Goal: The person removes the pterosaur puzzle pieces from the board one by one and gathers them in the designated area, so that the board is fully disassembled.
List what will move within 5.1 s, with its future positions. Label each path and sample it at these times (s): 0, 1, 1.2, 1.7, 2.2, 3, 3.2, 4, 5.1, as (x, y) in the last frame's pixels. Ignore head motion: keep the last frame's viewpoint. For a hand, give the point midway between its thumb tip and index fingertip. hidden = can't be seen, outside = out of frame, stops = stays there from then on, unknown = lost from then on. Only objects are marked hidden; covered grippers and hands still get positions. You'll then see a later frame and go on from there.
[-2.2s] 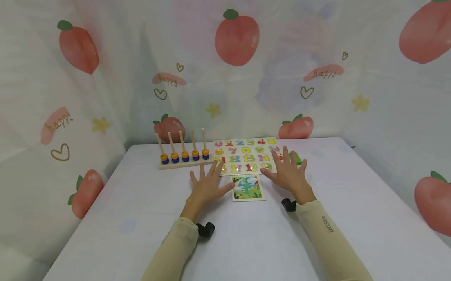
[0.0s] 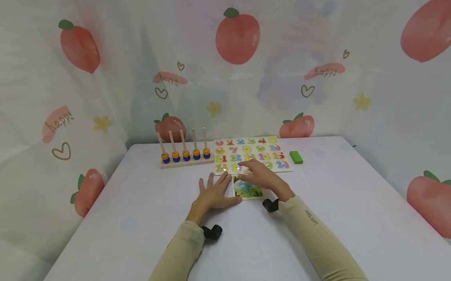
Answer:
puzzle corner piece with dark foliage: (237, 180) (237, 180) (238, 179) (238, 178) (239, 176) (254, 169) (262, 168) (290, 169) (301, 174)
right hand: (247, 170) (243, 182) (243, 181) (244, 179) (248, 174) (265, 167) (272, 165) (299, 166) (312, 172)

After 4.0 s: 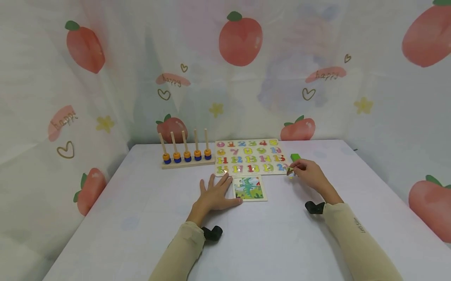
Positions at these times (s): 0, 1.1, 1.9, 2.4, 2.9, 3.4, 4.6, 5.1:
puzzle corner piece with dark foliage: (290, 172) (302, 177) stops
right hand: (300, 169) (312, 174) (309, 169) (282, 163) (260, 171) (252, 182) (251, 182) (255, 178)

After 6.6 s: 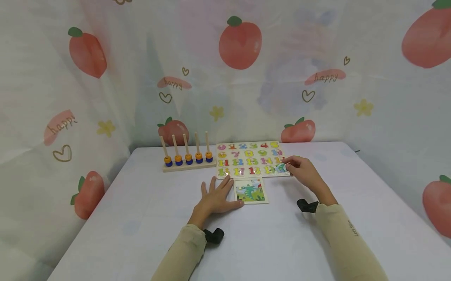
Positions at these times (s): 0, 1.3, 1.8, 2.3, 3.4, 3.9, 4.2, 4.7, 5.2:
puzzle piece with teal pterosaur head: (281, 168) (317, 172) (316, 178) stops
right hand: (292, 165) (329, 169) (331, 175) (332, 176) (284, 174) (263, 181) (260, 185) (260, 185) (263, 178)

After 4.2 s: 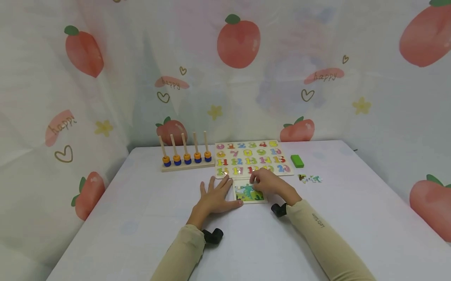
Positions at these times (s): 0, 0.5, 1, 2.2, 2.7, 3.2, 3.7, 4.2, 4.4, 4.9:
puzzle corner piece with pale sky and red spot: (256, 182) (256, 181) (257, 179) (276, 174) (295, 173) (310, 172) (325, 174) (328, 179) stops
right hand: (259, 185) (260, 185) (262, 178) (285, 170) (304, 169) (321, 168) (337, 170) (341, 174) stops

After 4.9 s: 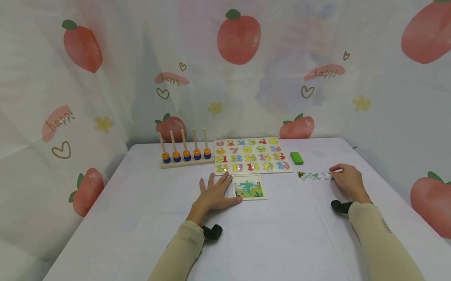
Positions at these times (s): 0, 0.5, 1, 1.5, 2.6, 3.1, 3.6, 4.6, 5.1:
right hand: (339, 172) (334, 166) (311, 161) (291, 158) (251, 174) (247, 184) (248, 187) (250, 181) (253, 178)

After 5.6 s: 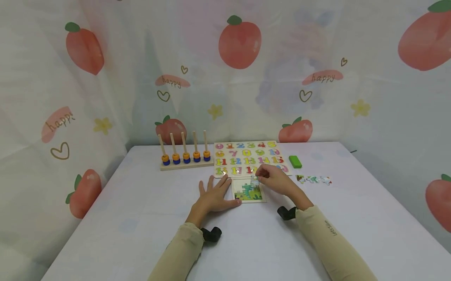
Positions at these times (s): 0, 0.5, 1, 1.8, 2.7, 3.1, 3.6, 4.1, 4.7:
pale puzzle edge piece with teal wing tip: (255, 181) (273, 179) (291, 181) (306, 186) stops
right hand: (265, 177) (282, 175) (300, 178) (317, 185) (314, 184) (297, 181) (272, 179) (259, 181) (255, 186)

